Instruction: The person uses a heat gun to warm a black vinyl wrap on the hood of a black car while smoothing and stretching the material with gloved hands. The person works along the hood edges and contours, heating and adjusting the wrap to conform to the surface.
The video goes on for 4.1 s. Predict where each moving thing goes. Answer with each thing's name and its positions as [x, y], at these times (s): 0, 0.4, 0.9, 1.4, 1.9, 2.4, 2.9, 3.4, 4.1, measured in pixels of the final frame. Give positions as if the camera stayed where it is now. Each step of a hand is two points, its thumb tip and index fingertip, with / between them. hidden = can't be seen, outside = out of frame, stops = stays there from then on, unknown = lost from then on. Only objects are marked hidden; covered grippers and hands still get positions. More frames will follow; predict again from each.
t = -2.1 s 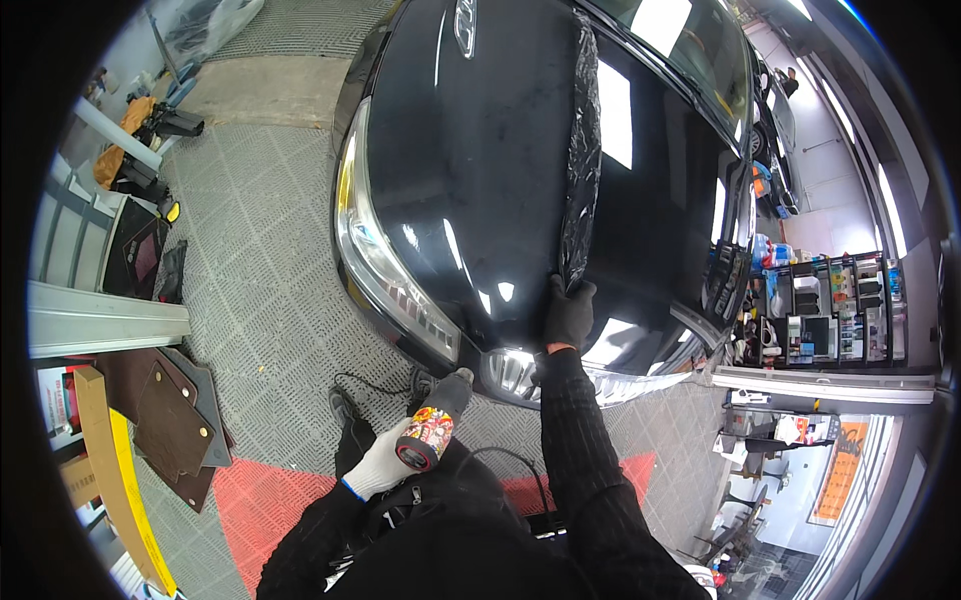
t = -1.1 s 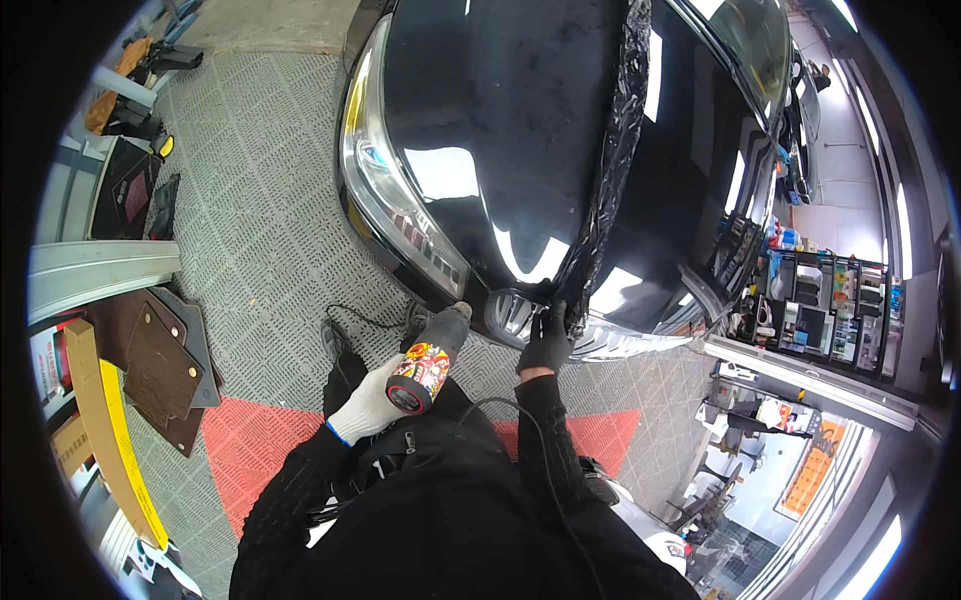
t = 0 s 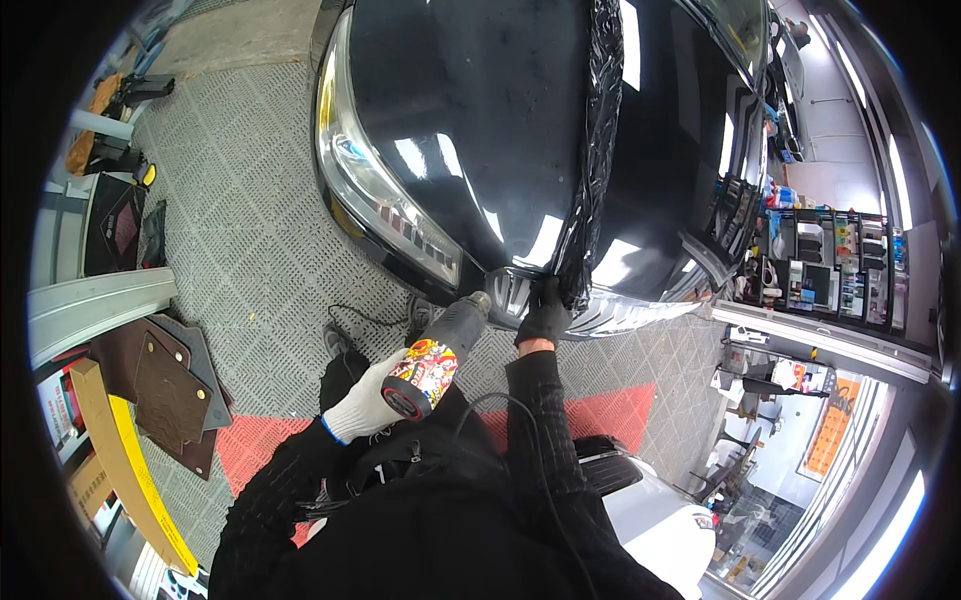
heat gun with colorful stickers: [437, 355] [445, 361] [452, 350] [468, 349] [475, 353] [471, 354] [468, 343] [468, 344] [463, 352]
black vinyl wrap: [598, 142] [594, 150] [598, 128] [606, 110] [604, 107] [607, 109] [608, 98] stops
left hand: [424, 406]/[418, 352] [435, 411]/[429, 359] [449, 397]/[441, 353] [467, 396]/[453, 342] [470, 402]/[456, 347] [466, 401]/[454, 348] [466, 390]/[453, 334] [461, 392]/[446, 342] [457, 399]/[447, 350]
right hand: [554, 277]/[553, 273] [540, 287]/[543, 280] [549, 265]/[569, 266] [561, 276]/[567, 267] [560, 280]/[566, 263] [559, 277]/[563, 269] [562, 232]/[576, 229] stops

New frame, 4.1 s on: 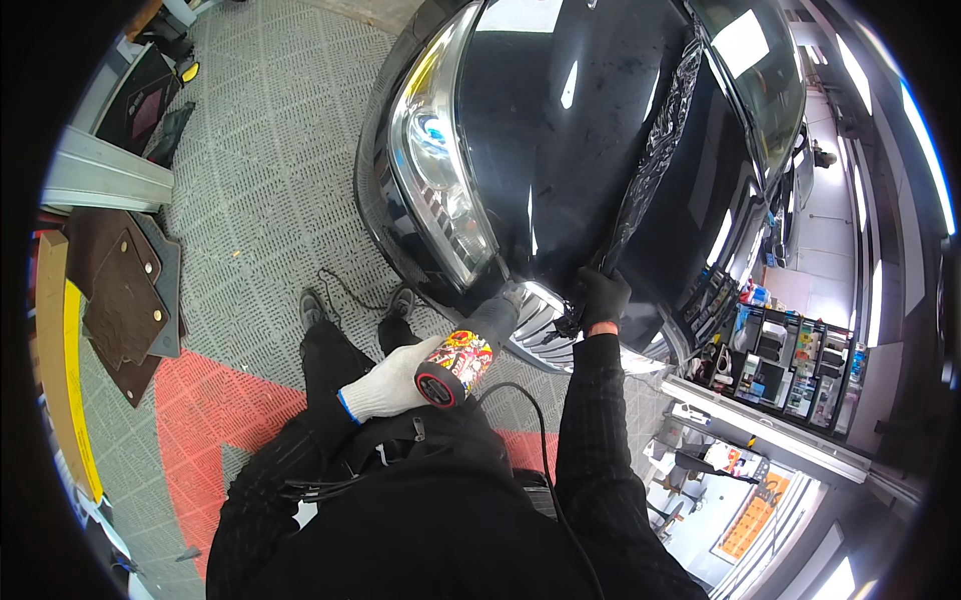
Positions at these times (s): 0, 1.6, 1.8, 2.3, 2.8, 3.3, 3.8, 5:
heat gun with colorful stickers: [468, 348] [461, 347] [459, 349] [454, 342] [441, 351] [445, 353] stops
black vinyl wrap: [650, 165] [648, 174] [646, 173] [645, 177] [645, 187] [636, 199] [637, 196] [619, 211]
left hand: [451, 391]/[451, 342] [448, 392]/[444, 340] [447, 394]/[441, 338] [443, 389]/[438, 337] [429, 398]/[424, 347] [427, 396]/[425, 344] [426, 398]/[425, 346] [427, 390]/[433, 354]
right hand: [582, 268]/[586, 263] [585, 302]/[563, 294] [565, 314]/[554, 307] [544, 321]/[555, 309] [562, 315]/[553, 303] [556, 305]/[546, 297] [541, 305]/[531, 298] [550, 306]/[545, 315]

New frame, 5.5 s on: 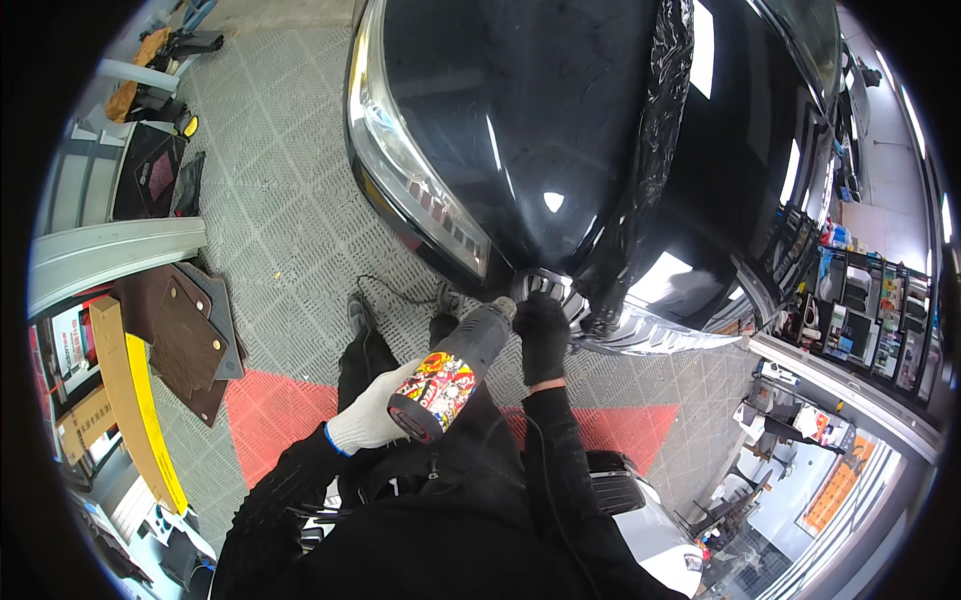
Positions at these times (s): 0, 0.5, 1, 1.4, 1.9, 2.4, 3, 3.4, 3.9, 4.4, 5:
heat gun with colorful stickers: [452, 371] [451, 356] [450, 360] [447, 358] [444, 363] [416, 345] [436, 375] [436, 375] [422, 371] stops
left hand: [426, 400]/[438, 363] [428, 408]/[433, 348] [424, 412]/[430, 347] [425, 410]/[431, 353] [420, 404]/[431, 355] [371, 348]/[406, 334] [392, 368]/[422, 373] [386, 357]/[426, 372] [377, 362]/[410, 374] stops
right hand: [529, 299]/[536, 295] [581, 279]/[597, 277] [597, 285]/[608, 277] [595, 286]/[596, 287] [585, 292]/[588, 286] [581, 265]/[583, 273] [600, 273]/[585, 272] [599, 275]/[579, 286] [594, 279]/[584, 274] [600, 277]/[582, 277] [582, 277]/[583, 273]

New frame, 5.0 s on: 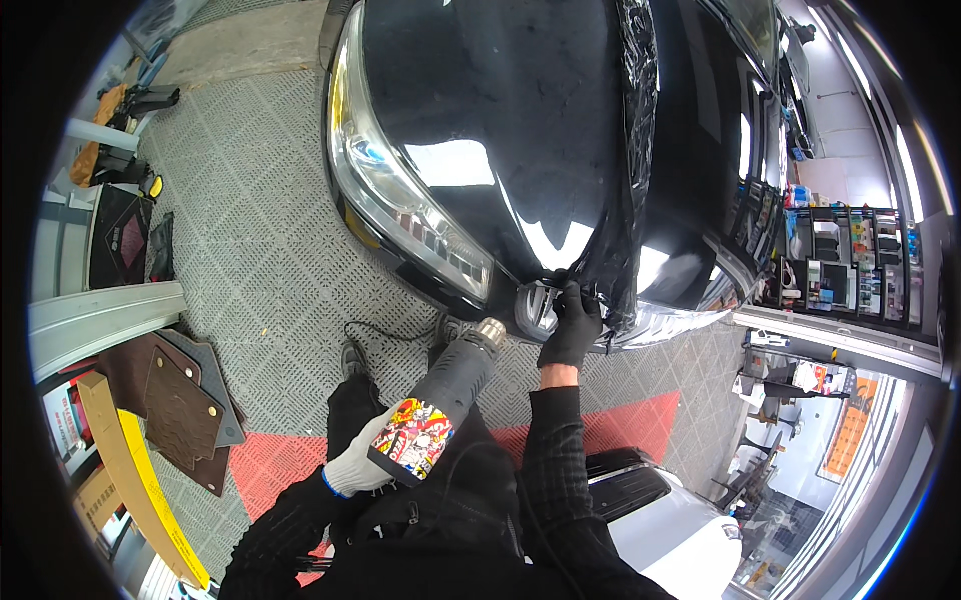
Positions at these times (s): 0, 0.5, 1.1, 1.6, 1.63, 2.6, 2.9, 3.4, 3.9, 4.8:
heat gun with colorful stickers: [437, 403] [433, 404] [435, 399] [437, 381] [437, 380] [462, 373] [464, 369] [462, 353] [462, 358] [455, 364]
black vinyl wrap: [637, 150] [638, 150] [637, 144] [639, 124] [636, 123] [634, 111] [637, 109] [635, 108] [640, 105] [630, 116]
left hand: [386, 402]/[426, 410] [383, 403]/[421, 410] [385, 398]/[423, 404] [386, 385]/[418, 382] [388, 383]/[421, 379] [447, 425]/[446, 370] [447, 420]/[442, 362] [447, 405]/[441, 347] [443, 409]/[438, 350] [436, 415]/[434, 354]
right hand: [572, 284]/[571, 280] [578, 285]/[573, 286] [564, 296]/[561, 294] [586, 242]/[625, 239] [586, 239]/[620, 238] [597, 256]/[594, 254] [597, 260]/[595, 259] [600, 242]/[602, 237] [609, 242]/[608, 238] [577, 275]/[589, 266]

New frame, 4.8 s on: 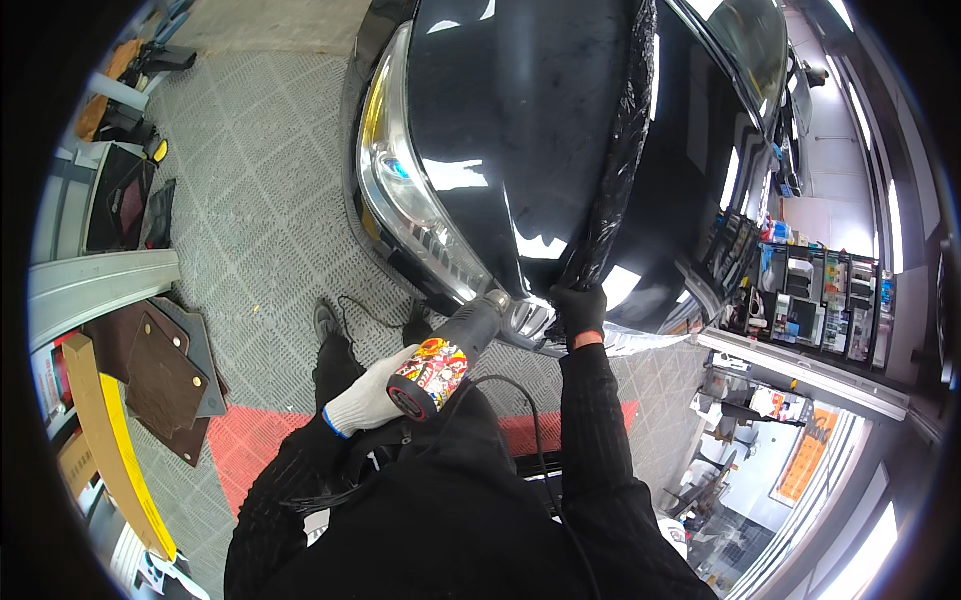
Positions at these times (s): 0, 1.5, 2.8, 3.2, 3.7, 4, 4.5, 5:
heat gun with colorful stickers: [446, 357] [422, 380] [419, 374] [423, 371] [422, 372] [420, 378] stops
black vinyl wrap: [623, 156] [616, 181] [625, 187] [624, 187] [626, 188] [626, 189] [625, 196] [625, 197]
left hand: [428, 399]/[427, 347] [399, 418]/[407, 366] [399, 414]/[403, 358] [403, 412]/[405, 359] [404, 415]/[405, 358] [402, 423]/[404, 365] stops
right hand: [556, 289]/[567, 283] [529, 313]/[570, 297] [566, 298]/[565, 294] [546, 300]/[558, 295] [542, 301]/[551, 297] [547, 302]/[552, 298] stops

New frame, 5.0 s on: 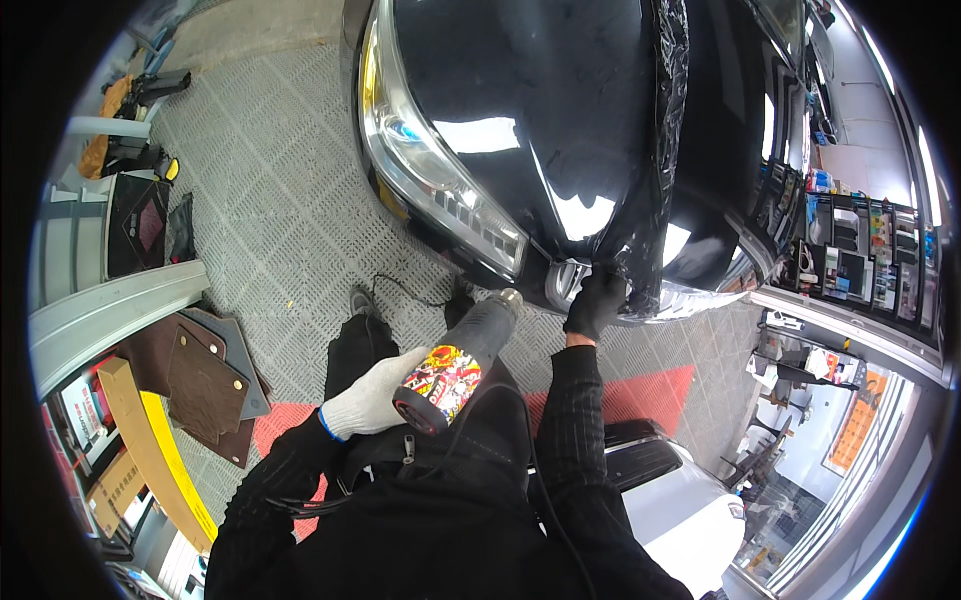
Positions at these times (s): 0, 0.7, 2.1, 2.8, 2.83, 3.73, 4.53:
heat gun with colorful stickers: [456, 363] [459, 354] [464, 354] [474, 357] [476, 357] [473, 351] [434, 327]
black vinyl wrap: [665, 142] [666, 142] [675, 131] [678, 136] [679, 137] [679, 124] [680, 113]
left hand: [439, 409]/[441, 354] [441, 404]/[441, 341] [447, 405]/[446, 346] [452, 402]/[456, 343] [453, 403]/[458, 344] [453, 403]/[455, 338] [402, 374]/[422, 311]
right hand: [597, 264]/[599, 258] [578, 263]/[592, 257] [593, 267]/[595, 268] [597, 270]/[597, 272] [598, 270]/[596, 271] [588, 273]/[600, 278] [589, 264]/[611, 259]

